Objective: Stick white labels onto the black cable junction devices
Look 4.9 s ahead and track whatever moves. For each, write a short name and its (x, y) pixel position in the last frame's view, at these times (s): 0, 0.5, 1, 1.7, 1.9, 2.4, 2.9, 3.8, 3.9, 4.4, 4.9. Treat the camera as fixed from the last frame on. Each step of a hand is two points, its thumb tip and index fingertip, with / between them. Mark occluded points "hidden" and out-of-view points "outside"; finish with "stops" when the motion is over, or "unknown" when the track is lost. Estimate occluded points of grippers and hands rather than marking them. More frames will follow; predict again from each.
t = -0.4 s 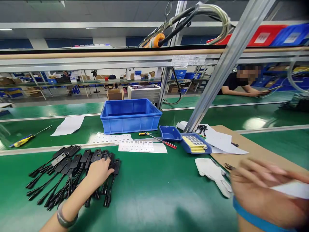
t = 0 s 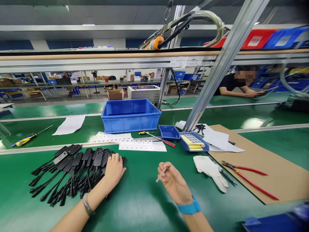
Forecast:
black cable junction device: (119, 162) (135, 160) (142, 166) (144, 169) (145, 169) (145, 169) (145, 170) (143, 168) (143, 169) (154, 165) hidden
white label: (161, 175) (149, 153) (143, 161) (144, 165) (145, 165) (145, 165) (146, 167) (142, 164) (143, 165) (153, 162) hidden
left hand: (125, 167)/(121, 158) (141, 158)/(139, 158) (146, 168)/(144, 158) (146, 169)/(145, 160) (146, 168)/(146, 160) (147, 168)/(146, 160) (147, 169)/(147, 162) (142, 161)/(144, 159) (143, 162)/(144, 159) (142, 161)/(143, 155) (140, 159)/(137, 149)
right hand: (170, 165)/(165, 167) (153, 146)/(152, 149) (145, 154)/(145, 156) (144, 158)/(143, 158) (145, 158)/(144, 155) (145, 158)/(146, 157) (145, 158)/(146, 156) (144, 161)/(142, 152) (143, 163)/(142, 152) (151, 165)/(149, 152) (154, 139)/(154, 141)

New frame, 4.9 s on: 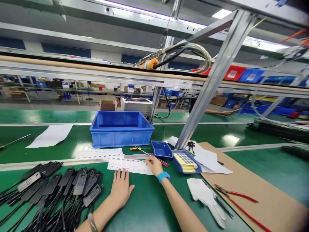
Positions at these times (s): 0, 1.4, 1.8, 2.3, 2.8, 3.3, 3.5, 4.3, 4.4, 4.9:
white label sheet: (131, 166) (136, 166) (136, 166) (136, 166) (136, 166) (136, 166) (136, 166) (136, 166) (134, 167) (135, 172)
white label: hidden (138, 191) (136, 196) (137, 196) (138, 197) (134, 192) (132, 191) hidden hidden hidden
left hand: (132, 184)/(129, 171) (137, 208)/(137, 189) (138, 209)/(138, 189) (139, 205)/(139, 189) (139, 205)/(140, 190) (130, 188)/(136, 187) (132, 190)/(134, 187) (132, 184)/(129, 172) (133, 185)/(129, 173) (125, 185)/(124, 172)
right hand: (148, 159)/(148, 161) (141, 182)/(143, 184) (137, 186)/(139, 187) (138, 187)/(140, 188) (139, 187)/(141, 188) (128, 204)/(133, 178) (134, 193)/(132, 178) (162, 179)/(157, 168) (154, 170)/(150, 164) (157, 162)/(156, 163)

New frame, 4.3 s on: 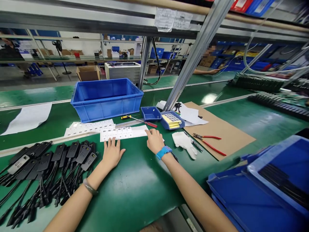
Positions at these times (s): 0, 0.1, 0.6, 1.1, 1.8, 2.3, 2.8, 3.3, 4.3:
black cable junction device: hidden hidden (88, 164) (88, 150) (124, 159) (127, 160) (128, 160) (123, 158) (150, 140)
white label: hidden hidden (140, 125) (128, 143) (127, 155) (128, 157) (128, 157) (123, 155) hidden
left hand: (123, 148)/(119, 139) (124, 149)/(119, 140) (116, 151)/(114, 140) (92, 152)/(87, 146) (127, 164)/(124, 155) (129, 162)/(126, 156) (129, 162)/(126, 156) (119, 154)/(122, 155) (117, 154)/(116, 145)
right hand: (149, 138)/(145, 131) (142, 132)/(138, 128) (144, 125)/(143, 126) (136, 141)/(135, 142) (128, 147)/(130, 149) (127, 150)/(129, 151) (128, 149)/(129, 150) (120, 164)/(122, 146) (150, 144)/(147, 137)

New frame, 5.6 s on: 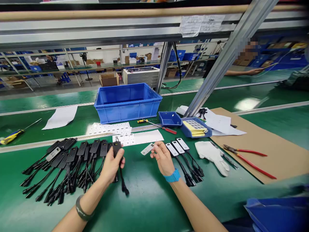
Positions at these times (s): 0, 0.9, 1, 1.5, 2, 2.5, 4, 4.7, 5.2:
black cable junction device: (117, 151) (142, 167) (142, 167) (142, 168) (143, 167) (138, 164) (173, 147) stops
black cable junction device: hidden (114, 147) (114, 147) (114, 147) (114, 147) (114, 147) hidden hidden (141, 155)
white label sheet: (138, 138) (138, 138) (138, 138) (138, 138) (138, 138) (138, 138) hidden hidden (151, 137)
white label: (148, 149) (142, 164) (142, 164) (143, 164) (143, 164) (138, 161) (172, 146) stops
left hand: (124, 150)/(121, 147) (144, 169)/(144, 158) (143, 168)/(143, 158) (144, 168)/(143, 157) (145, 167)/(144, 159) (135, 156)/(141, 156) unknown
right hand: (154, 145)/(154, 147) (142, 155)/(144, 156) (142, 155)/(143, 156) (143, 155)/(144, 156) (143, 154)/(145, 156) (136, 168)/(138, 149) unknown

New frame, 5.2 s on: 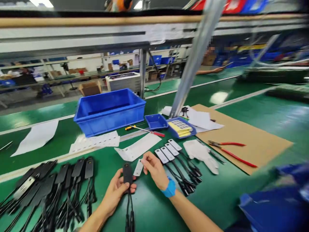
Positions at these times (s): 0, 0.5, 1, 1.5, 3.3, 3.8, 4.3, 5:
black cable junction device: (168, 155) (168, 155) (168, 155) (168, 155) (168, 155) (168, 155) (168, 155) (172, 173)
black cable junction device: (163, 157) (163, 157) (163, 157) (163, 157) (163, 157) (163, 166) (164, 176) (171, 186)
black cable junction device: (128, 177) (130, 184) (130, 181) (130, 181) (144, 178) (173, 150) (167, 188) (169, 194)
white label sheet: (139, 148) (139, 148) (139, 148) (139, 148) (132, 144) (131, 141) stops
white label: (167, 153) (167, 153) (167, 153) (167, 153) (167, 153) (167, 153) (167, 153) (170, 166)
white label: (161, 156) (161, 156) (161, 156) (161, 156) (161, 156) (162, 165) (163, 174) (171, 185)
white label: (139, 168) (132, 181) (133, 180) (133, 180) (141, 175) (168, 149) (160, 186) hidden
left hand: (132, 180)/(129, 169) (134, 192)/(132, 176) (134, 186)/(133, 175) (135, 185)/(133, 175) (128, 159)/(122, 150) unknown
right hand: (141, 159)/(144, 162) (132, 172)/(135, 173) (132, 172)/(135, 173) (132, 171)/(136, 173) (145, 187)/(139, 165) (157, 158)/(159, 147) (182, 185)/(181, 175) (195, 186)/(190, 185)

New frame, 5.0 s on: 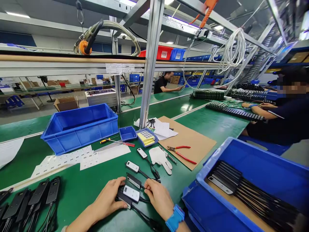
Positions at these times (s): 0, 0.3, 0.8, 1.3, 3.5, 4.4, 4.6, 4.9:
black cable junction device: (143, 154) (143, 154) (143, 154) (138, 159) hidden hidden hidden hidden
black cable junction device: (134, 167) (134, 167) (133, 167) (126, 181) hidden hidden hidden hidden
black cable junction device: (135, 182) (135, 182) (126, 187) (124, 185) hidden hidden hidden hidden
black cable junction device: (132, 194) (133, 195) (125, 191) (122, 189) hidden hidden hidden hidden
black cable junction device: (125, 200) (126, 200) (122, 196) (119, 194) hidden hidden hidden hidden
white label sheet: (105, 155) (105, 155) (105, 155) (105, 155) (105, 155) (106, 160) (107, 162) (103, 165)
white label: (142, 153) (142, 153) (142, 153) (137, 158) hidden hidden hidden hidden
left hand: (127, 208)/(126, 180) (135, 212)/(138, 189) (128, 209)/(128, 185) (117, 197)/(123, 169) (134, 205)/(136, 183) (77, 185)/(84, 174) (77, 186)/(84, 174) (79, 184)/(81, 182)
right hand: (149, 190)/(146, 190) (149, 191)/(146, 191) (143, 178)/(140, 176) (145, 165)/(143, 164) (231, 173)/(231, 154) (95, 160)/(95, 159) (97, 159)/(96, 161) (97, 168)/(96, 165)

